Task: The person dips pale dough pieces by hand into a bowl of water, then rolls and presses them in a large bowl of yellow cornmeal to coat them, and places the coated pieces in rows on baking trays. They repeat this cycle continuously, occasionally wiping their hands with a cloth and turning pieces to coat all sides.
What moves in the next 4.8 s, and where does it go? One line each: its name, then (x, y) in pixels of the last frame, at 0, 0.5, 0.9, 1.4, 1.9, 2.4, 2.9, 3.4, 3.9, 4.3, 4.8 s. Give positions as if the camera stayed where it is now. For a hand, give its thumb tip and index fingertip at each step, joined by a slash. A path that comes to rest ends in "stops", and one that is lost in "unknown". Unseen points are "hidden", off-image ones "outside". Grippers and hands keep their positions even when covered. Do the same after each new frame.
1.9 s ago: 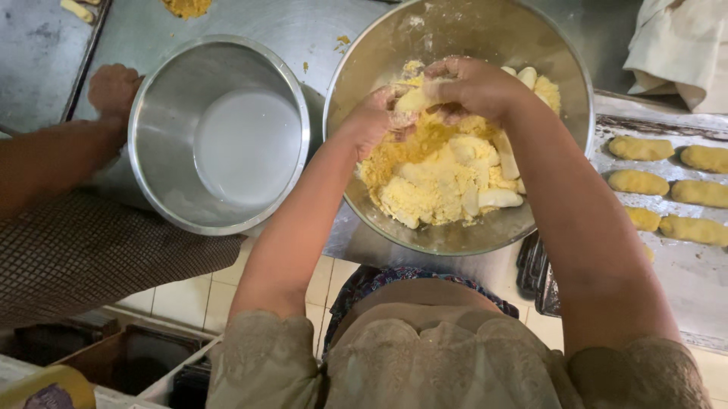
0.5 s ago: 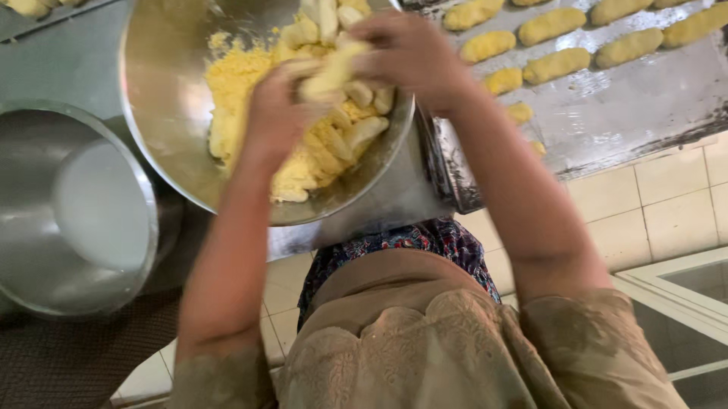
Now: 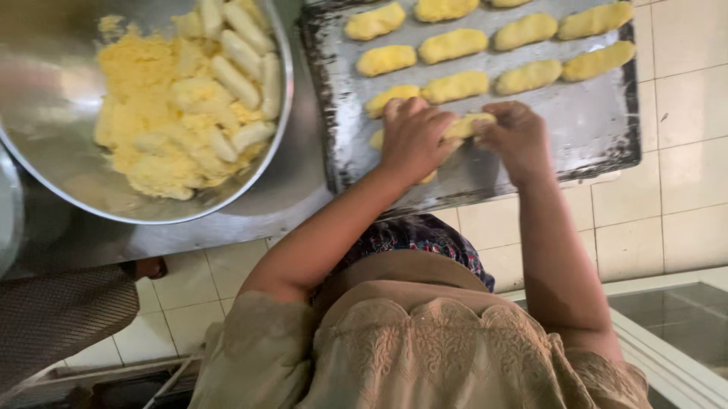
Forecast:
oblong dough piece: hidden hidden hidden hidden hidden (140, 114) (111, 71) (133, 66) (123, 59) (126, 69) (147, 79)
left hand: (458, 141)/(457, 117) (445, 147)/(445, 117) (428, 139)/(434, 136) (407, 122)/(419, 93) (134, 101)/(134, 75) (168, 90)/(157, 73) (130, 37)/(145, 23) (156, 59)/(157, 40) (161, 40)/(175, 33) (158, 53)/(187, 59) (173, 87)/(171, 51)
right hand: (478, 123)/(485, 108) (474, 130)/(479, 106) (458, 150)/(454, 129) (458, 157)/(446, 124) (248, 100)/(226, 73) (218, 123)/(208, 103) (135, 63)/(131, 32) (219, 126)/(207, 106) (205, 123)/(185, 94) (178, 73)/(175, 64) (195, 93)/(185, 62)

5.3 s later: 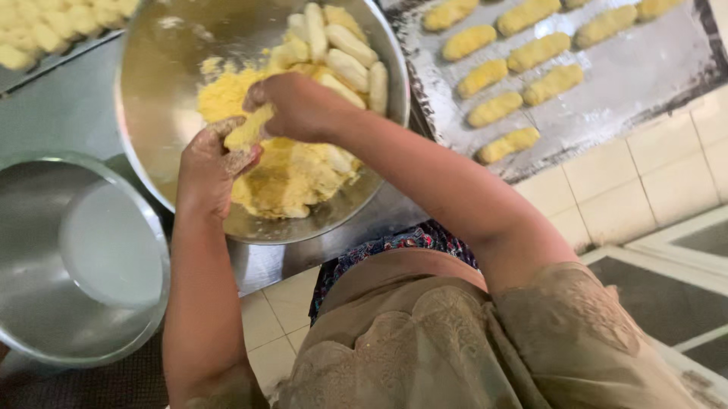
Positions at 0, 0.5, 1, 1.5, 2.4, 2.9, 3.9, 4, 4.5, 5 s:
oblong dough piece: (250, 128) (429, 82) (622, 55) (632, 43) (620, 70) (596, 62) stops
oblong dough piece: hidden hidden hidden hidden hidden hidden (242, 129) (250, 148) (239, 119) (249, 121)
left hand: (248, 144)/(237, 120) (409, 124)/(398, 85) (589, 88)/(588, 63) (599, 101)/(615, 62) (601, 84)/(596, 41) (305, 177)/(281, 140) (215, 129)/(200, 116) (212, 128)/(200, 115) (226, 117)/(210, 107) (257, 125)/(238, 106)
right hand: (264, 136)/(249, 106) (444, 81)/(425, 64) (615, 66)/(609, 53) (616, 76)/(610, 59) (619, 55)/(610, 38) (266, 102)/(229, 90) (264, 149)/(225, 112) (271, 172)/(238, 130) (255, 144)/(226, 103) (238, 124)/(234, 131)

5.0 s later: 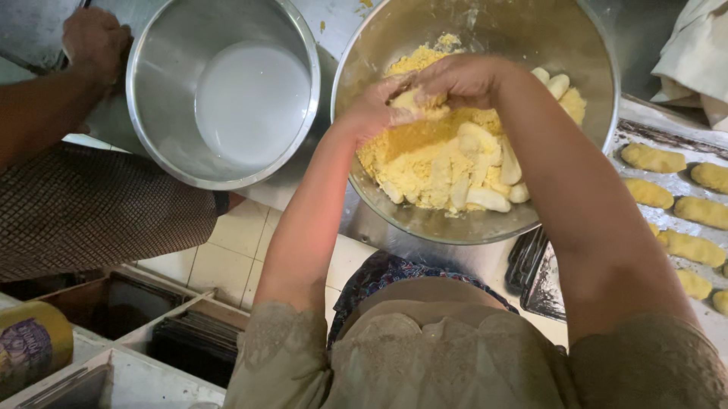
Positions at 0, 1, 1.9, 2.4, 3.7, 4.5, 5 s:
oblong dough piece: (416, 100) (435, 107) (693, 273) outside hidden hidden hidden
oblong dough piece: hidden hidden hidden hidden hidden (412, 96) (425, 68)
left hand: (419, 108)/(415, 79) (413, 85)/(434, 99) (659, 276)/(689, 256) (701, 308)/(723, 294) (617, 91)/(617, 56) (398, 91)/(405, 71) (404, 117)/(403, 106)
right hand: (413, 97)/(399, 96) (456, 91)/(462, 102) (703, 286)/(721, 265) outside outside (438, 110)/(444, 72) (480, 109)/(468, 67)

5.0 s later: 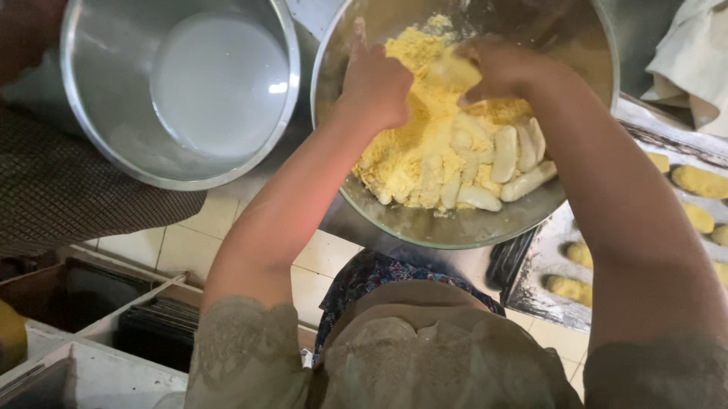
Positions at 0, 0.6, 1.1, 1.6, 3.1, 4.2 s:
oblong dough piece: (414, 51) (436, 9) (400, 58) (404, 103) (435, 100) (609, 287)
left hand: (390, 104)/(389, 92) (444, 22)/(441, 14) (396, 35)/(415, 45) (391, 76)/(401, 52) (413, 78)/(426, 88) (589, 299)/(604, 280)
right hand: (470, 98)/(458, 51) (455, 117)/(461, 95) (403, 84)/(401, 20) (410, 131)/(412, 86) (461, 90)/(443, 79) (620, 300)/(616, 274)

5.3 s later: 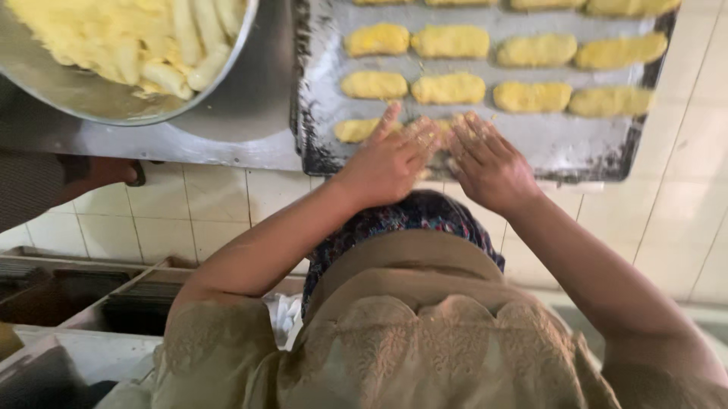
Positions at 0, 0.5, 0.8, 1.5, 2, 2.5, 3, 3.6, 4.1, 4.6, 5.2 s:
oblong dough piece: hidden hidden hidden outside outside outside outside outside outside outside (521, 135)
left hand: (417, 169)/(435, 140) (351, 26)/outside outside outside outside outside outside outside outside (227, 18)/outside (496, 149)/(506, 127)
right hand: (456, 162)/(452, 135) (437, 57)/(431, 42) outside (207, 7)/outside outside outside outside outside outside outside (523, 143)/(536, 128)

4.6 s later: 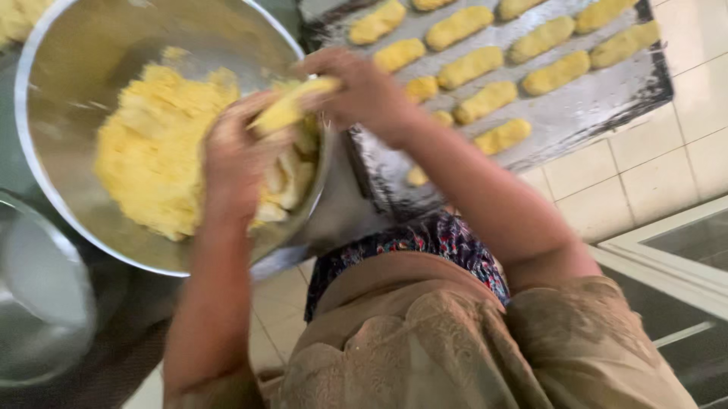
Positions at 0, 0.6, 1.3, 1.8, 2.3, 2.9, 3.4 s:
oblong dough piece: (293, 106) (559, 110) (554, 103) (558, 113) hidden hidden hidden
oblong dough piece: (139, 111) hidden hidden hidden (166, 96) (143, 132) (182, 155)
left hand: (285, 140)/(271, 103) (540, 132)/(540, 110) (533, 152)/(539, 121) (339, 41)/(322, 10) (207, 99)/(171, 69) (188, 130)/(181, 109) (217, 149)/(197, 100)
right hand: (309, 109)/(300, 74) (559, 115)/(563, 98) (571, 131)/(558, 115) (517, 65)/(507, 60) (242, 116)/(238, 101) (192, 146)/(161, 108) (209, 92)/(217, 95)

